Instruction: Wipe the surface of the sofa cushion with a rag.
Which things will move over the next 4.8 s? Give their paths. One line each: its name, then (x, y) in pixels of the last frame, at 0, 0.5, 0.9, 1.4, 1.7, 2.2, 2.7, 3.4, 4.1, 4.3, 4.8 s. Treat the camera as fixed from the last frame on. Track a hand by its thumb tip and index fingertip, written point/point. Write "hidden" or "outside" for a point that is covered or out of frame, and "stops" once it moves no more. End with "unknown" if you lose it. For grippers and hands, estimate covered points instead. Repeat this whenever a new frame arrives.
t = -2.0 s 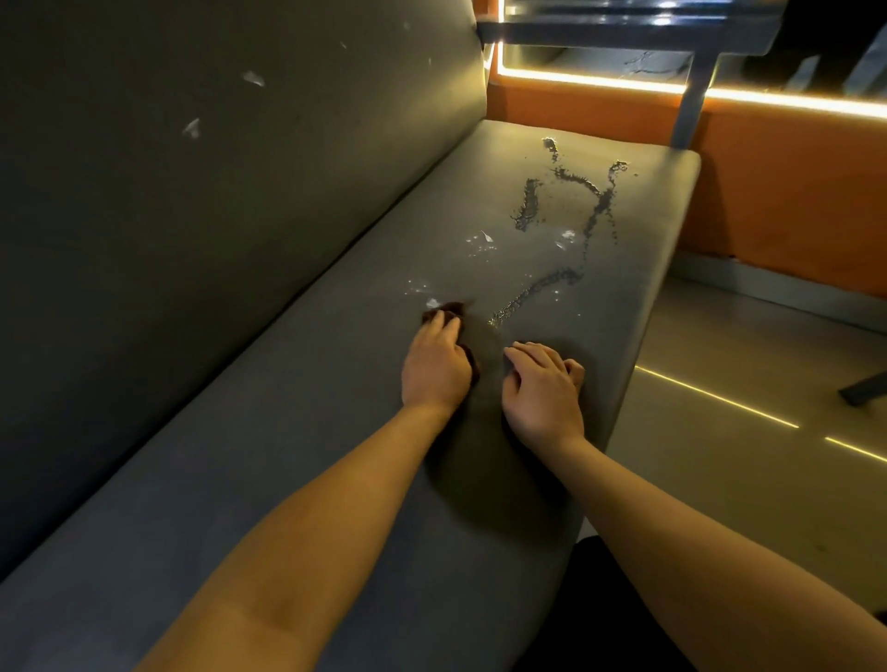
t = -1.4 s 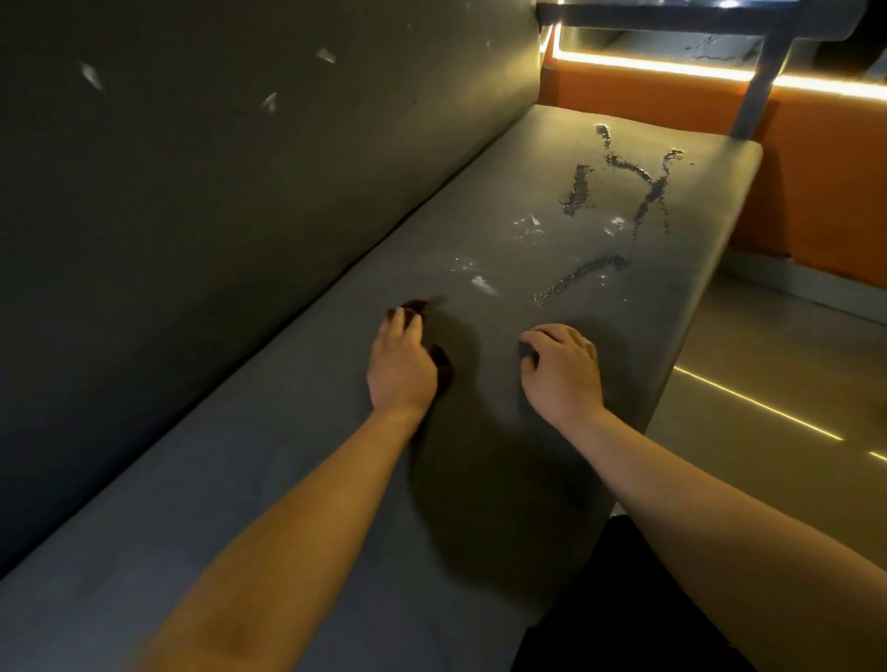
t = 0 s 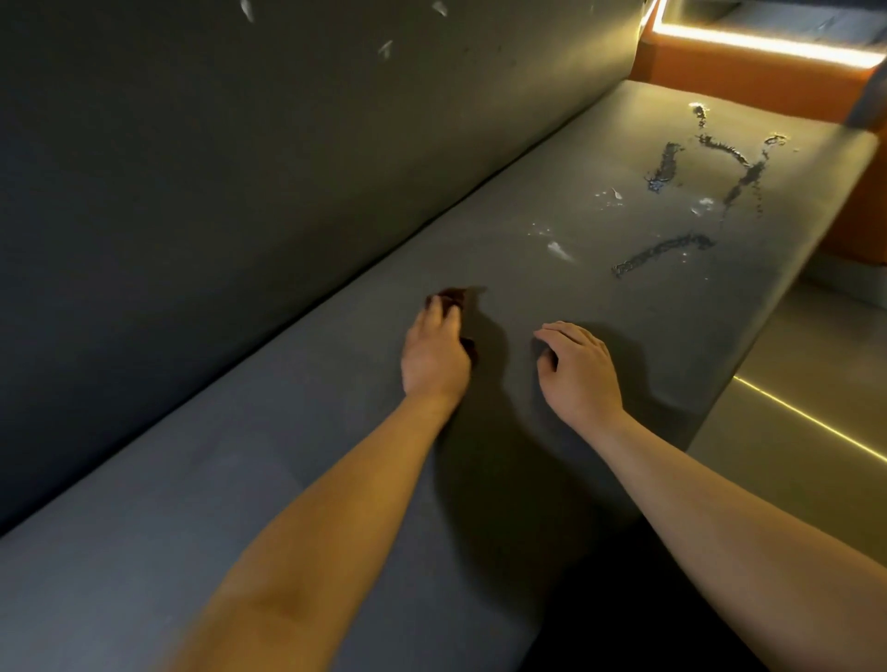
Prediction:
dark maroon rag: (450, 306) (515, 295) (618, 313) (635, 281) (638, 264) (527, 232) (582, 241) (583, 213) (549, 220) (516, 234) (472, 238)
left hand: (455, 336)/(443, 298) (512, 321)/(510, 291) (607, 316)/(617, 293) (602, 275)/(612, 263) (506, 265)/(488, 242) (506, 259)/(490, 236) (506, 258)/(489, 236) (505, 257)/(481, 232) (502, 259)/(484, 232) (501, 258)/(484, 233) (476, 246)/(453, 224)
right hand: (544, 351)/(537, 331) (561, 341)/(555, 318) (621, 319)/(617, 292) (646, 297)/(645, 260) (625, 294)/(633, 263) (528, 244)/(525, 215) (568, 260)/(586, 230) (587, 231)/(593, 204) (548, 237)/(556, 211) (525, 241)/(522, 214) (487, 241)/(466, 225)

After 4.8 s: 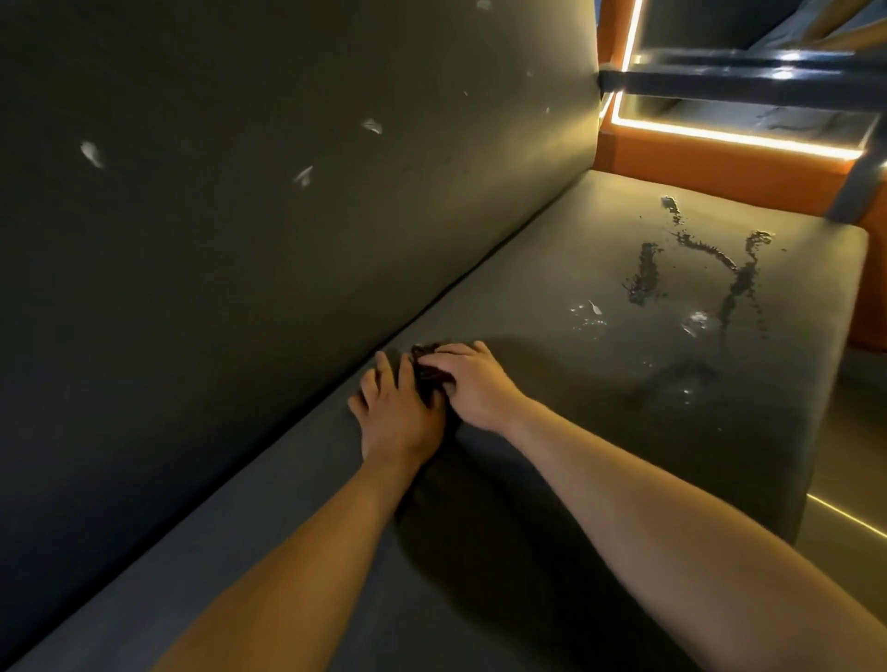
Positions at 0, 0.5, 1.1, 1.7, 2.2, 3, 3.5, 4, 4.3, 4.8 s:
dark maroon rag: (428, 373) (398, 360) (418, 366) (606, 401) (586, 428) (780, 501) (822, 541) (821, 509) (821, 525) (790, 530)
left hand: (434, 384)/(405, 353) (434, 390)/(383, 349) (433, 388)/(402, 346) (594, 449)/(553, 387) (596, 440)/(569, 393) (730, 519)/(720, 463) (792, 517)/(770, 460) (785, 518)/(765, 460) (786, 519)/(765, 462) (792, 522)/(770, 464)
right hand: (447, 377)/(421, 356) (407, 370)/(376, 367) (427, 369)/(399, 367) (627, 415)/(609, 374) (608, 440)/(576, 402) (782, 528)/(765, 488) (808, 541)/(830, 515) (820, 500)/(834, 487) (834, 513)/(838, 508) (809, 505)/(797, 502)

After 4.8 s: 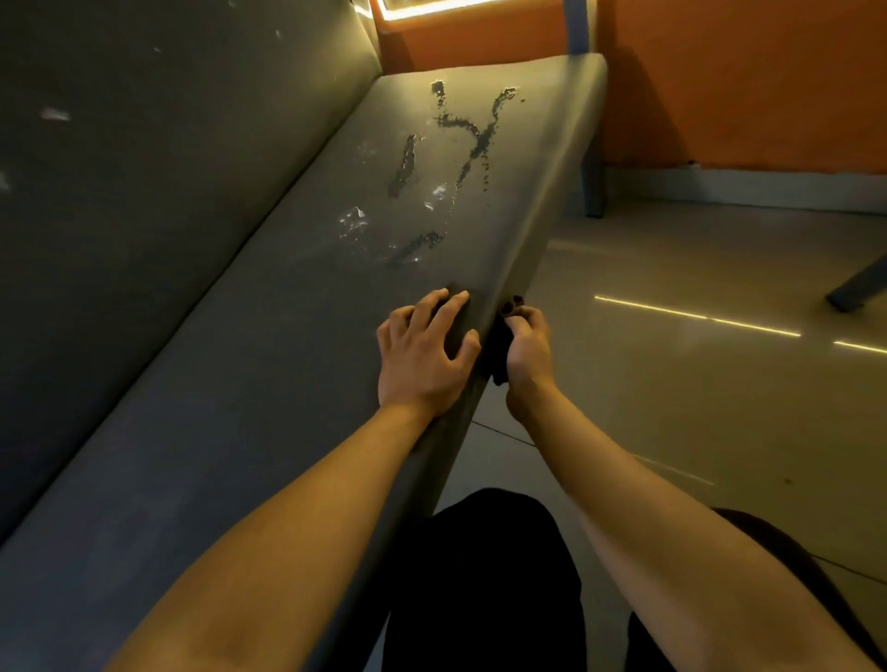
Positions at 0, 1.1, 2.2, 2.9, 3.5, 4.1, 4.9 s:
dark maroon rag: (502, 341) (530, 244) (392, 232) (465, 239) (485, 246) (493, 239) (542, 277)
left hand: (469, 333)/(459, 295) (479, 300)/(472, 263) (356, 233)/(364, 219) (446, 254)/(452, 235) (486, 262)/(485, 236) (486, 259)/(491, 232) (544, 279)/(552, 248)
right hand: (512, 317)/(502, 318) (526, 248)/(522, 241) (492, 223)/(485, 196) (495, 239)/(496, 215) (503, 249)/(507, 227) (505, 256)/(511, 224) (555, 256)/(544, 246)

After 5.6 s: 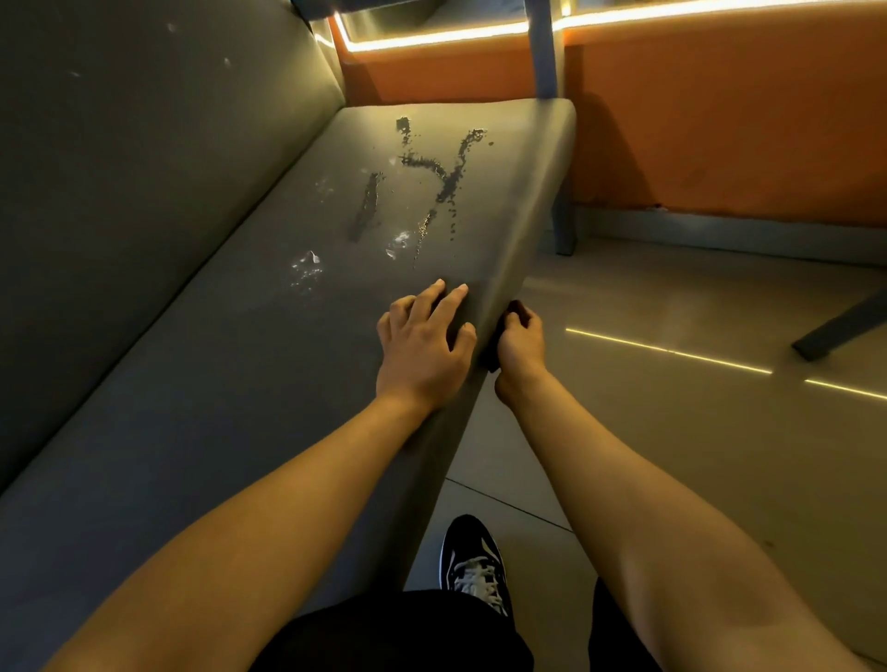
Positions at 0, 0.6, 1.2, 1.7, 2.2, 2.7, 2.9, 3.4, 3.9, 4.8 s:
dark maroon rag: (502, 333) (457, 277) (279, 307) (284, 270) (305, 275) (283, 270) (270, 260) (335, 253) (322, 249) (347, 260)
left hand: (463, 322)/(458, 284) (423, 285)/(431, 276) (267, 317)/(271, 294) (284, 280)/(285, 264) (303, 286)/(306, 269) (294, 285)/(292, 268) (275, 273)/(273, 254) (339, 269)/(344, 250) (326, 262)/(331, 246) (349, 272)/(354, 249)
right hand: (512, 312)/(509, 301) (455, 262)/(467, 222) (359, 300)/(347, 269) (337, 277)/(324, 265) (336, 284)/(325, 284) (329, 278)/(327, 289) (334, 276)/(329, 272) (355, 267)/(346, 251) (356, 266)/(344, 255) (367, 257)/(351, 253)

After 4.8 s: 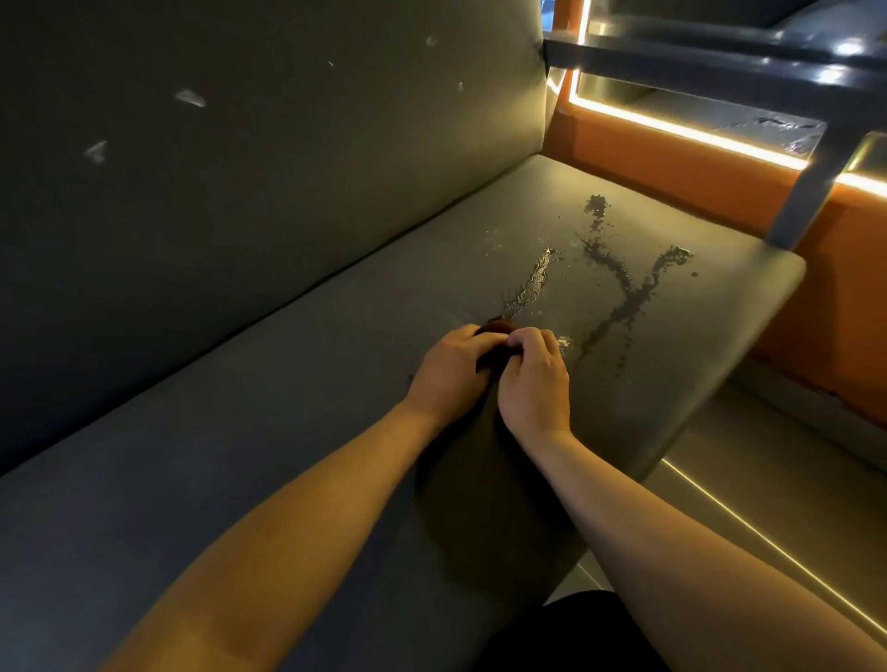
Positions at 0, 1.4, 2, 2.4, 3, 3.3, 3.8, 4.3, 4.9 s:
dark maroon rag: (496, 342) (478, 326) (525, 376) (594, 374) (616, 323) (529, 351) (519, 354) (511, 352) (516, 332)
left hand: (492, 356)/(507, 333) (477, 339)/(484, 320) (500, 337)/(510, 349) (508, 364)/(503, 341) (522, 377)/(509, 340) (515, 376)/(501, 342) (510, 375)/(499, 340) (504, 371)/(492, 335) (483, 374)/(471, 325)
right hand: (521, 353)/(506, 340) (515, 357)/(501, 354) (514, 359)/(537, 323) (593, 376)/(594, 344) (604, 344)/(596, 323) (528, 365)/(508, 352) (525, 372)/(502, 357) (525, 357)/(505, 345) (518, 338)/(508, 327)

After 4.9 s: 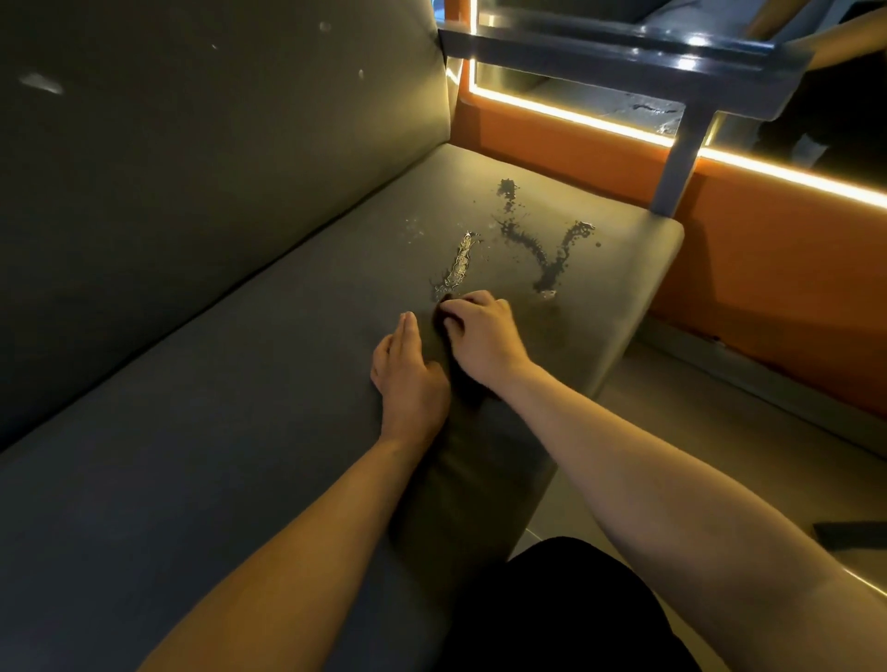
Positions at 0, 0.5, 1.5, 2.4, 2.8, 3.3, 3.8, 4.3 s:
dark maroon rag: (448, 313) (444, 335) (506, 344) (478, 449) (497, 440) (485, 453) (504, 400) (497, 407)
left hand: (421, 358)/(403, 312) (424, 367)/(397, 330) (459, 384)/(456, 347) (443, 391)/(481, 403) (438, 372)/(457, 392) (469, 384)/(468, 377) (468, 360)/(453, 339) (471, 366)/(443, 382)
right hand: (450, 319)/(440, 310) (461, 351)/(431, 329) (505, 364)/(497, 319) (522, 390)/(497, 415) (591, 374)/(568, 350) (494, 416)/(542, 315) (544, 359)/(566, 285) (569, 355)/(569, 338)

